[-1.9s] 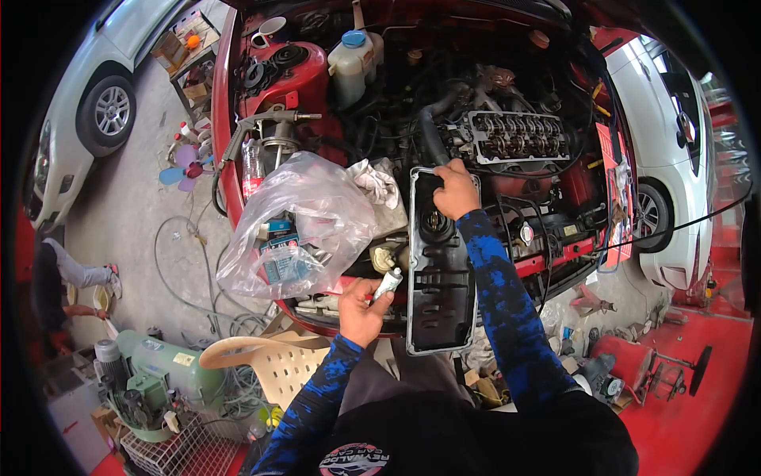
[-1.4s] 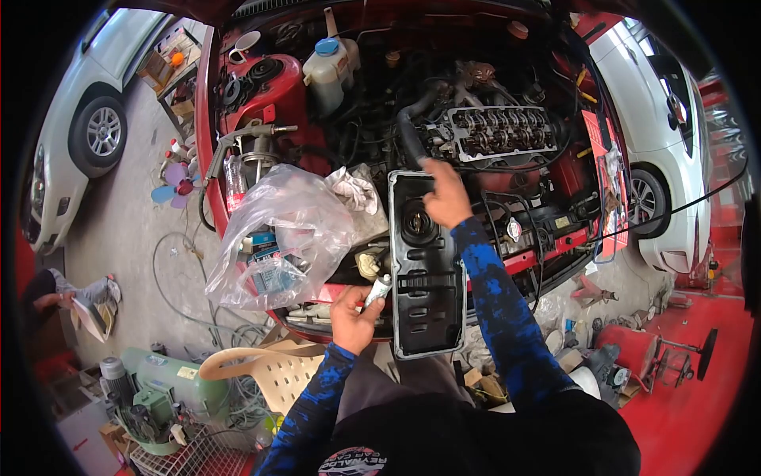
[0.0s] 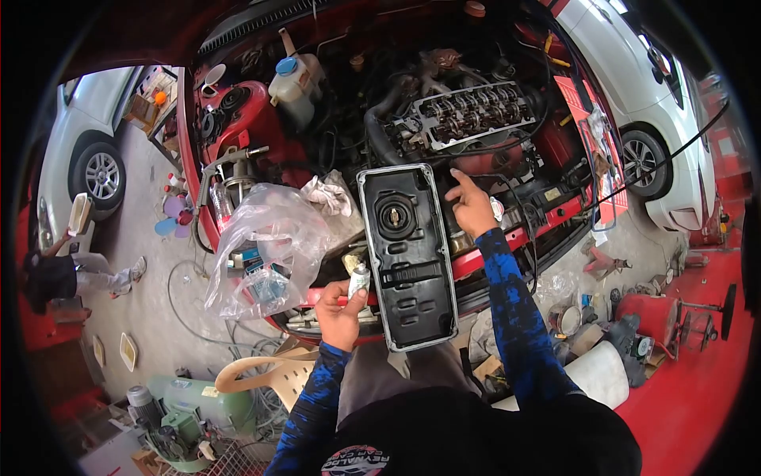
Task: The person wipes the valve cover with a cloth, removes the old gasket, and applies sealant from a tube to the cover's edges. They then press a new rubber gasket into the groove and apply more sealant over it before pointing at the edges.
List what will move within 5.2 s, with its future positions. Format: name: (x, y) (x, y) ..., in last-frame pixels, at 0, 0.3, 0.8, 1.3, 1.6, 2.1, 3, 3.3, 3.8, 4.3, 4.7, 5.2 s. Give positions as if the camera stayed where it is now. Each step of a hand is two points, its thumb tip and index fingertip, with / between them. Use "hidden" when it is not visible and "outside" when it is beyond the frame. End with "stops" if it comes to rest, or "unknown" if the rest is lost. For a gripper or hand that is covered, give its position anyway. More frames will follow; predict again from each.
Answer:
small white sealant tube: (359, 282) (357, 286) (357, 293) (355, 286) (345, 295) (328, 329) (340, 360) (338, 357) (299, 353) (311, 343) (329, 364) (328, 368)
left hand: (363, 292)/(359, 287) (362, 297)/(357, 291) (360, 305)/(356, 301) (356, 299)/(352, 293) (345, 310)/(342, 304) (331, 347)/(327, 341) (341, 379)/(336, 373) (338, 377)/(334, 371) (298, 374)/(294, 369) (312, 363)/(306, 355) (337, 388)/(333, 384) (337, 389)/(332, 383)
right hand: (459, 206)/(452, 172) (441, 193)/(427, 169) (438, 188)/(421, 167) (457, 288)/(448, 262) (474, 312)/(460, 283) (454, 214)/(430, 200) (431, 241)/(407, 231) (381, 202)/(367, 186) (383, 248)/(378, 240) (417, 367)/(402, 346) (489, 334)/(470, 319) (470, 292)/(451, 284)

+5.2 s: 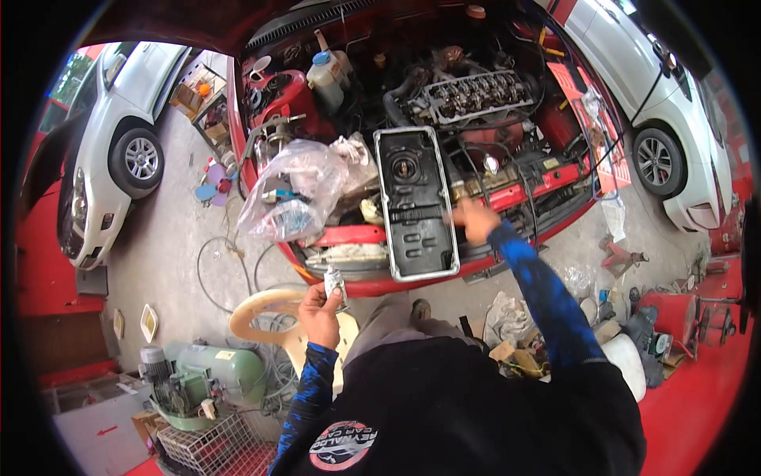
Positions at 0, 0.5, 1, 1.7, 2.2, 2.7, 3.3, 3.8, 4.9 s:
small white sealant tube: (334, 283) (482, 206) (607, 217) (610, 140) stops
black rubber valve cover gasket: (499, 187) (499, 187) (499, 187) (499, 187) (490, 195) (524, 171) (539, 251) (567, 250) (411, 200)
left hand: (337, 290)/(334, 285) (482, 208)/(483, 203) (542, 207)/(535, 191) (491, 163)/(481, 152) (474, 137)/(467, 131) (532, 152)/(522, 138) (525, 210)/(521, 204) (513, 254)/(508, 220) (372, 154)/(367, 152)
right hand: (468, 228)/(450, 222) (481, 234)/(499, 198) (609, 221)/(620, 210) (611, 138)/(623, 133) (624, 196)/(633, 186) (565, 150)/(562, 130) (591, 271)/(625, 228) (654, 288)/(724, 269) (439, 128)/(447, 111)

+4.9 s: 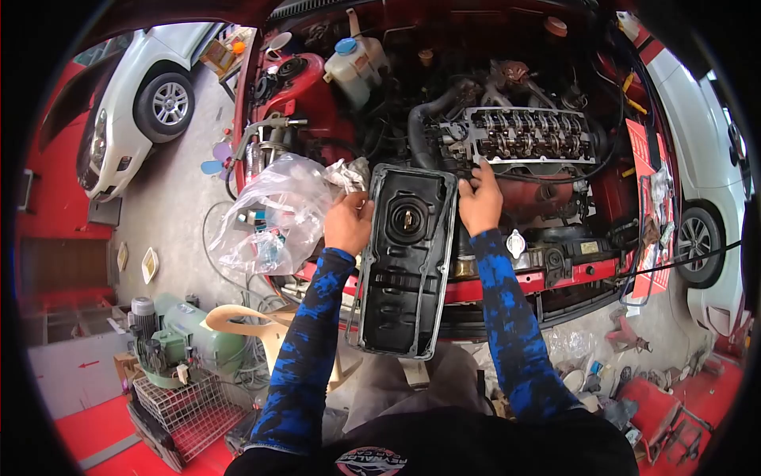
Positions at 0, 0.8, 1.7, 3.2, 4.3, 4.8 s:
left hand: (366, 202)/(362, 196) (353, 321)/(355, 320) (380, 165)/(391, 162) (385, 169)/(388, 158) (390, 172)/(386, 155) (392, 169)/(387, 154)
right hand: (463, 183)/(481, 161) (433, 322)/(448, 276) (449, 170)/(469, 151) (457, 173)/(475, 160) (431, 167)/(446, 146) (410, 169)/(422, 145)

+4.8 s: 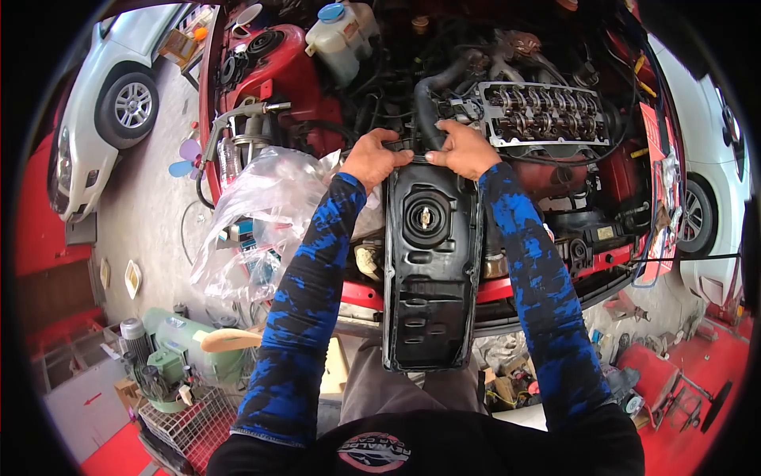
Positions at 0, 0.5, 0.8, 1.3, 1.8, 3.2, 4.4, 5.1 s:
black rubber valve cover gasket: (433, 263) (433, 263) (433, 263) (432, 265) (425, 271) (417, 274) (386, 269) (556, 337)
left hand: (408, 160)/(396, 140) (398, 160)/(384, 141) (406, 235)/(379, 186) (389, 272)/(379, 243) (387, 220)/(384, 218) (388, 279)/(384, 276) (386, 303)/(377, 279) unknown
right hand: (428, 158)/(437, 128) (474, 166)/(484, 150) (481, 232)/(502, 209) (472, 276)/(497, 249) (402, 177)/(407, 133) (392, 196)/(385, 129) (415, 215)/(384, 216) (557, 350)/(576, 316)

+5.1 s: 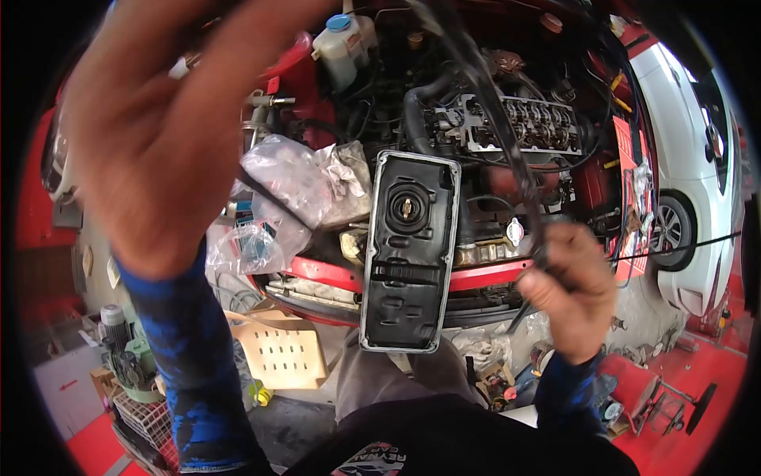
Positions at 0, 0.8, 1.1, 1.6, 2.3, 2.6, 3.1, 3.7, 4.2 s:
black rubber valve cover gasket: (476, 155) (410, 247) stops
left hand: (278, 17)/outside (357, 232)/(354, 219) (362, 247)/(365, 245) (370, 252)/(364, 249) (389, 154)/(386, 149) (390, 154)/(384, 153) (399, 154)/(388, 159) (419, 157)/(390, 150) (378, 192)/(370, 177)
right hand: (518, 280)/(531, 250) (448, 275)/(462, 261) (444, 274)/(454, 260) (446, 269)/(454, 264) (456, 172)/(462, 158) (451, 167)/(459, 158) (454, 165)/(460, 160) (435, 159)/(464, 153) (461, 193)/(472, 183)

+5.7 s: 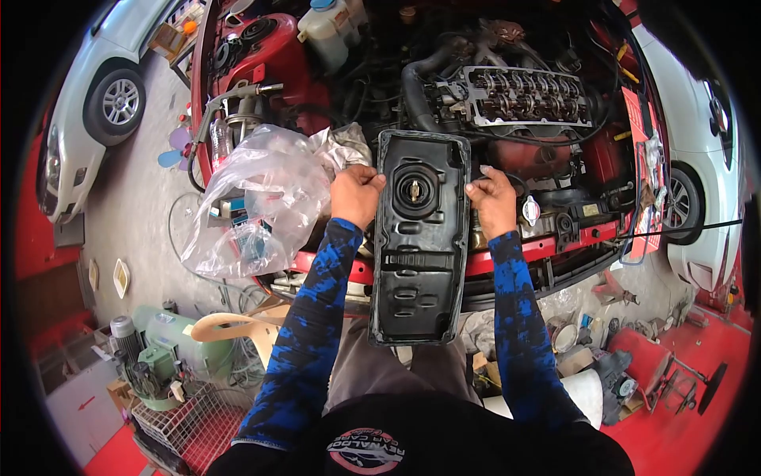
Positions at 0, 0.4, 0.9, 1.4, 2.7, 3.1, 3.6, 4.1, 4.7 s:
left hand: (382, 178)/(373, 178) (381, 163)/(372, 160) (383, 145)/(375, 146) (374, 188)/(366, 178) (381, 338)/(378, 329) (385, 336)/(381, 328) (416, 340)/(386, 328) (379, 332)/(374, 322) (379, 259)/(367, 251)
right hand: (467, 187)/(479, 170) (465, 171)/(475, 154) (465, 152)/(474, 140) (472, 193)/(483, 179) (450, 329)/(462, 307) (448, 332)/(461, 308) (430, 337)/(470, 305) (448, 323)/(472, 292) (458, 279)/(474, 263)

